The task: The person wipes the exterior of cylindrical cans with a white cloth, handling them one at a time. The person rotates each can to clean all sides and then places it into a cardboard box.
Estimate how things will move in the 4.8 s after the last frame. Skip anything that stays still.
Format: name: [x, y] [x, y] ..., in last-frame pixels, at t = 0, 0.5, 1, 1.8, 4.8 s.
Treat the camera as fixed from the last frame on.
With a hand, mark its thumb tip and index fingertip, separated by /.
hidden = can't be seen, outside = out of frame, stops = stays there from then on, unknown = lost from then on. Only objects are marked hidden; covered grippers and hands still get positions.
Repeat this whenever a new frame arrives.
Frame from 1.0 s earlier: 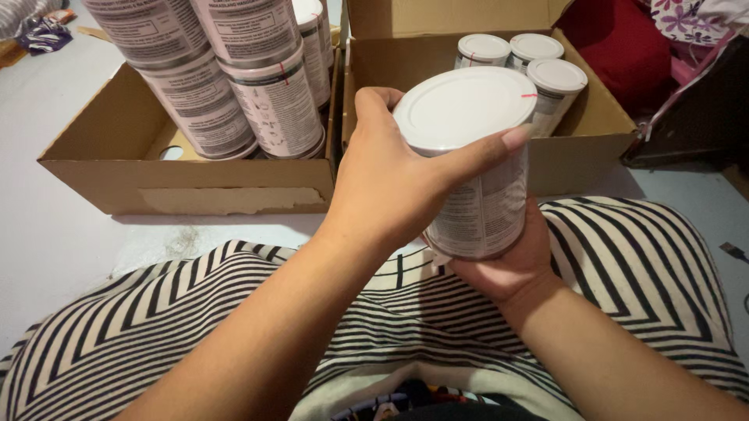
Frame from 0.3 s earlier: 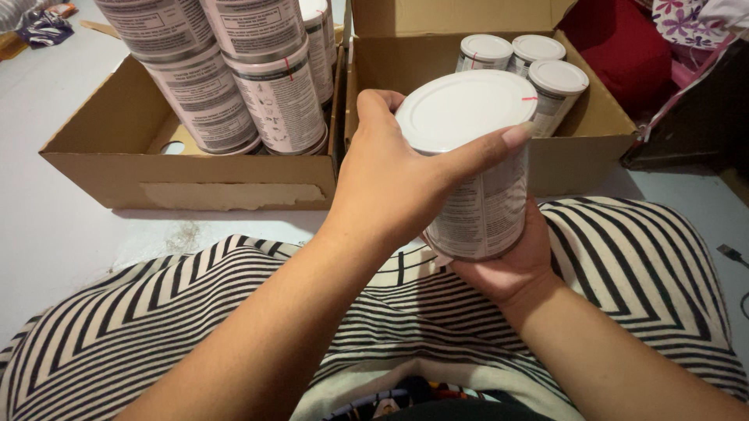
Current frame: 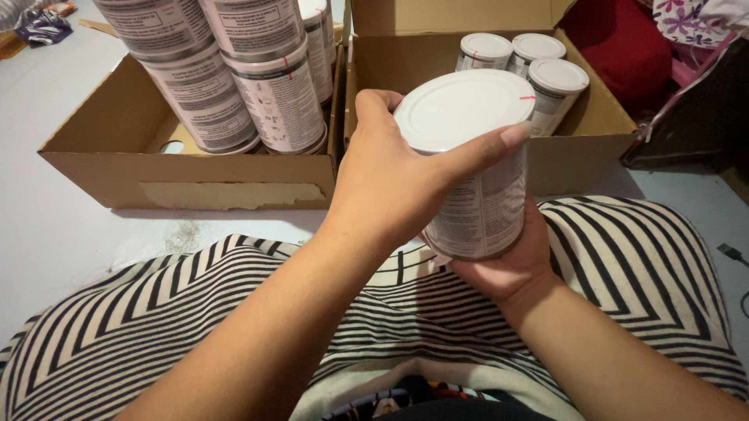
cylindrical can with white lid: [472, 165] [471, 166] [471, 165] [450, 135] outside
crumpled white cloth: [438, 256] [438, 257] [437, 257] [406, 199] [516, 122]
left hand: [506, 141]/[396, 104] [506, 142]/[395, 105] [508, 141]/[398, 106] [454, 87]/[373, 75] unknown
right hand: [508, 177]/[464, 154] [509, 173]/[462, 152] [505, 177]/[462, 151] [509, 150]/[456, 132] [549, 93]/[525, 77]

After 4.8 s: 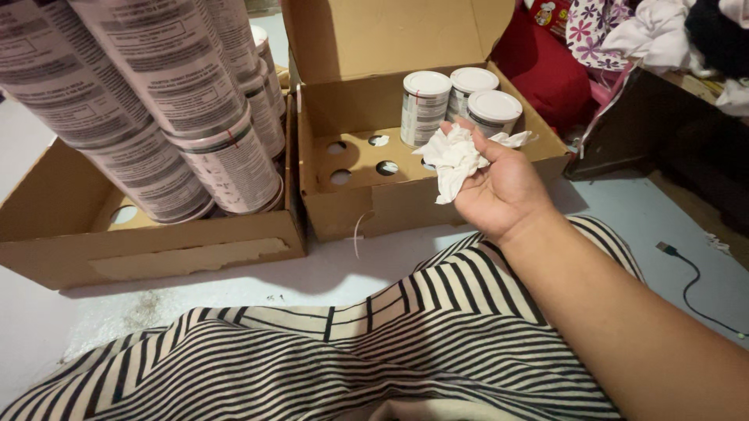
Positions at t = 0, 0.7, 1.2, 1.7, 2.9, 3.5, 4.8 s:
cylindrical can with white lid: [491, 119] [491, 119] [491, 119] [474, 134] [247, 311] [188, 325] [226, 288]
crumpled white cloth: [456, 158] [458, 155] [502, 92] [492, 108] [359, 134] [373, 180] [264, 216]
right hand: [480, 130]/[458, 117] [470, 120]/[450, 113] [479, 87]/[490, 99] [484, 126]/[502, 88] [360, 106]/[333, 86] [367, 164]/[337, 147] [269, 250]/[236, 196]

